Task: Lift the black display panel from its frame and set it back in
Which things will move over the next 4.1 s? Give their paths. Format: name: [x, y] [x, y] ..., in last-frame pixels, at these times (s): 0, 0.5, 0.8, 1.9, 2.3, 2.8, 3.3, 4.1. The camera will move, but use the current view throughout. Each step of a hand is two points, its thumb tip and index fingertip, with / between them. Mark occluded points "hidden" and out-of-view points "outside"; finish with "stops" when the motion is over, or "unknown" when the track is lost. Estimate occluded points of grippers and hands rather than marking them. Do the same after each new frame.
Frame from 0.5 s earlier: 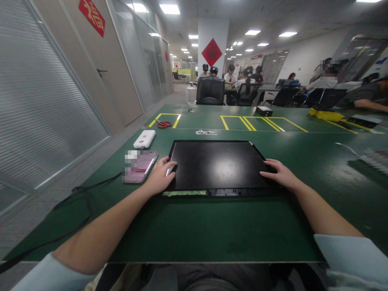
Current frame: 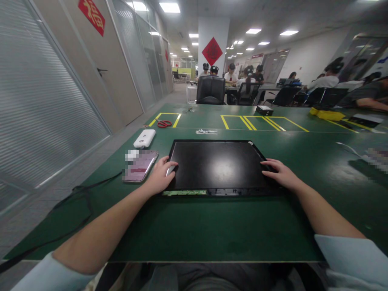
left hand: [174, 172]/[178, 166] [174, 173]/[177, 165] [173, 173]/[176, 166] [172, 167]/[172, 157] [170, 167]/[169, 156] [170, 164]/[167, 154] [171, 166]/[166, 153] [174, 160]/[174, 156]

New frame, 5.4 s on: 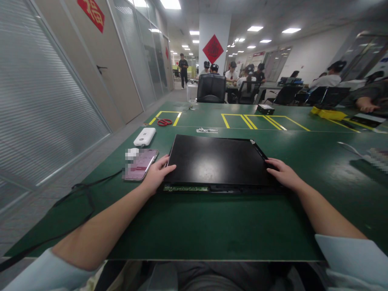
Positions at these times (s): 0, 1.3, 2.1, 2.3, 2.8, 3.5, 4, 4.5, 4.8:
black display panel: [216, 159] [217, 156] [218, 156] [220, 155] [220, 154] [261, 136] [299, 143] [311, 149] [306, 150]
right hand: [267, 168]/[262, 163] [267, 165]/[265, 158] [275, 163]/[270, 157] [280, 161]/[275, 155] [279, 162]/[269, 155] [304, 156]/[307, 148] [310, 157]/[327, 154] [310, 165]/[330, 163] [308, 167]/[326, 166]

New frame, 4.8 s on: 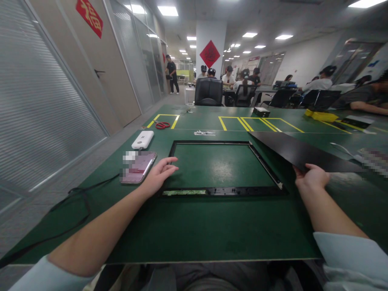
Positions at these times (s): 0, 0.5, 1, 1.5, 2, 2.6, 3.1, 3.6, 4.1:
black display panel: [300, 150] [300, 151] [295, 146] [249, 141] [226, 157] [219, 158] stops
left hand: [176, 168]/[177, 160] [177, 168]/[178, 161] [176, 166]/[177, 160] [165, 156]/[172, 155] [173, 166]/[176, 155] stops
right hand: [303, 167]/[320, 166] [304, 167]/[321, 166] [309, 161]/[317, 157] [313, 160]/[310, 146] [288, 164]/[277, 154] [271, 171]/[266, 160] [268, 172]/[264, 161] stops

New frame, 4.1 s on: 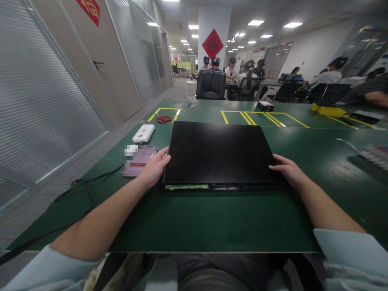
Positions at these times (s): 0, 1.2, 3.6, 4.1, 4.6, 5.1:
black display panel: [219, 152] [221, 153] [219, 156] [218, 159] stops
left hand: [174, 157]/[175, 146] [177, 163]/[176, 151] [175, 164]/[176, 155] stops

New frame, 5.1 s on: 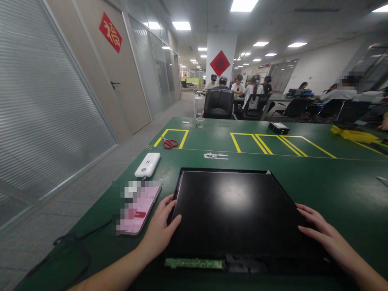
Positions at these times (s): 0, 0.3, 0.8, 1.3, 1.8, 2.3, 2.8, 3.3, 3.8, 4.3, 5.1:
right hand: [299, 224]/[291, 210] [297, 224]/[292, 210] [296, 224]/[291, 210] [295, 223]/[291, 210] [296, 223]/[292, 210] [296, 223]/[292, 211] [296, 224]/[292, 210] [296, 224]/[292, 210] [296, 224]/[292, 210] [297, 220]/[292, 211] [293, 214]/[289, 201]

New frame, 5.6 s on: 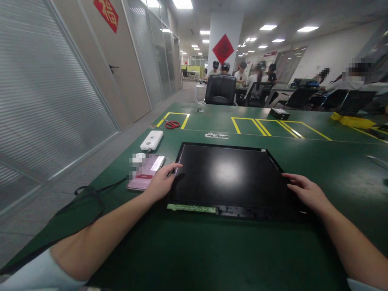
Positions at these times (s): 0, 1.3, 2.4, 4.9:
left hand: [175, 173]/[182, 166] [178, 173]/[175, 157] [183, 170]/[187, 168] [185, 174]/[187, 165]

